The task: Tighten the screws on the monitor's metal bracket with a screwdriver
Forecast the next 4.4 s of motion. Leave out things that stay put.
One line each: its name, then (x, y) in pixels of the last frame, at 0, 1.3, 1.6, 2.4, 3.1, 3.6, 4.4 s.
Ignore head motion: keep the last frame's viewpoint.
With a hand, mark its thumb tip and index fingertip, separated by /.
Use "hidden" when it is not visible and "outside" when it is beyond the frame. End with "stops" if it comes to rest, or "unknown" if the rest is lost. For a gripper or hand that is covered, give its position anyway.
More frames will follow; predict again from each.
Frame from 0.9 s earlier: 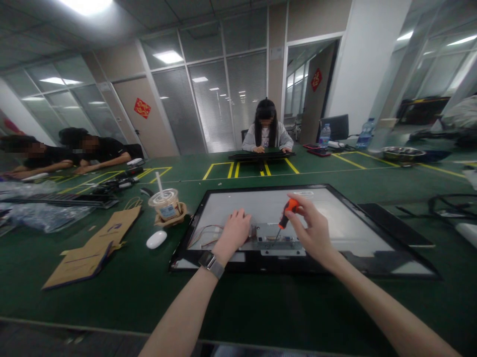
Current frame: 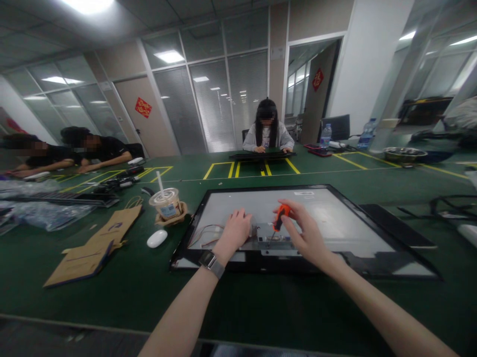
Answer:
right hand: (284, 218)/(278, 203) (284, 213)/(276, 201) (283, 214)/(277, 201) (288, 208)/(277, 196) (284, 214)/(284, 211) (286, 209)/(279, 206) (287, 209)/(279, 207)

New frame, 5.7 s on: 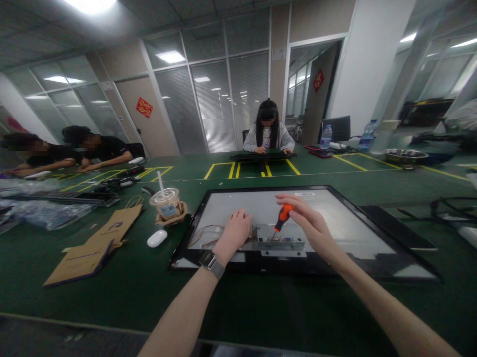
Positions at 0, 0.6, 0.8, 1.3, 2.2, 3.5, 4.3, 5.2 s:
right hand: (288, 211)/(277, 205) (287, 212)/(277, 207) (289, 209)/(281, 211) (286, 212)/(277, 206) (288, 208)/(277, 201) (287, 218)/(281, 216) (281, 216)/(276, 205) (280, 220)/(281, 209)

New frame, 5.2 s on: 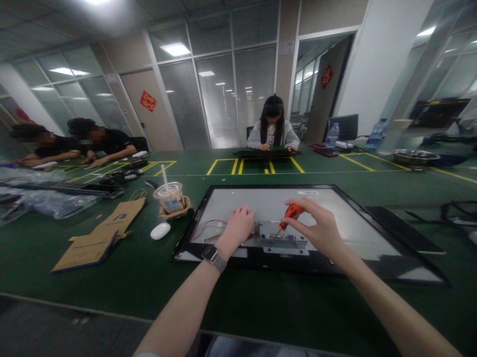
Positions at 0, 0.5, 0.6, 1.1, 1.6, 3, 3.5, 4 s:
orange and black screwdriver: (285, 222) (286, 223) (285, 222) (285, 223) (284, 225) (284, 216) (302, 216) (300, 216)
right hand: (284, 217)/(285, 207) (286, 215)/(286, 209) (287, 214)/(283, 208) (287, 213)/(283, 208) (284, 216)/(280, 211) (291, 211)/(289, 187) (297, 205)/(296, 190) (295, 207)/(294, 196)

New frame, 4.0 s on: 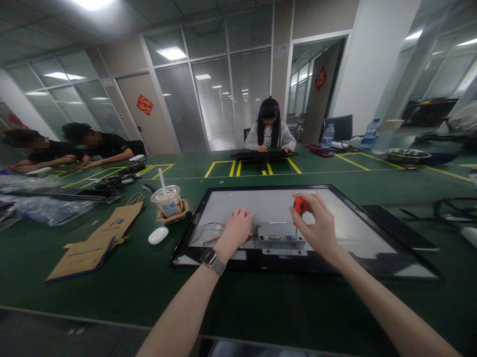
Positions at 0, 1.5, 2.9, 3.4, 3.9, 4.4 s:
right hand: (293, 208)/(291, 197) (304, 200)/(293, 197) (308, 200)/(293, 196) (299, 203)/(292, 200) (295, 205)/(292, 198) (301, 202)/(292, 196)

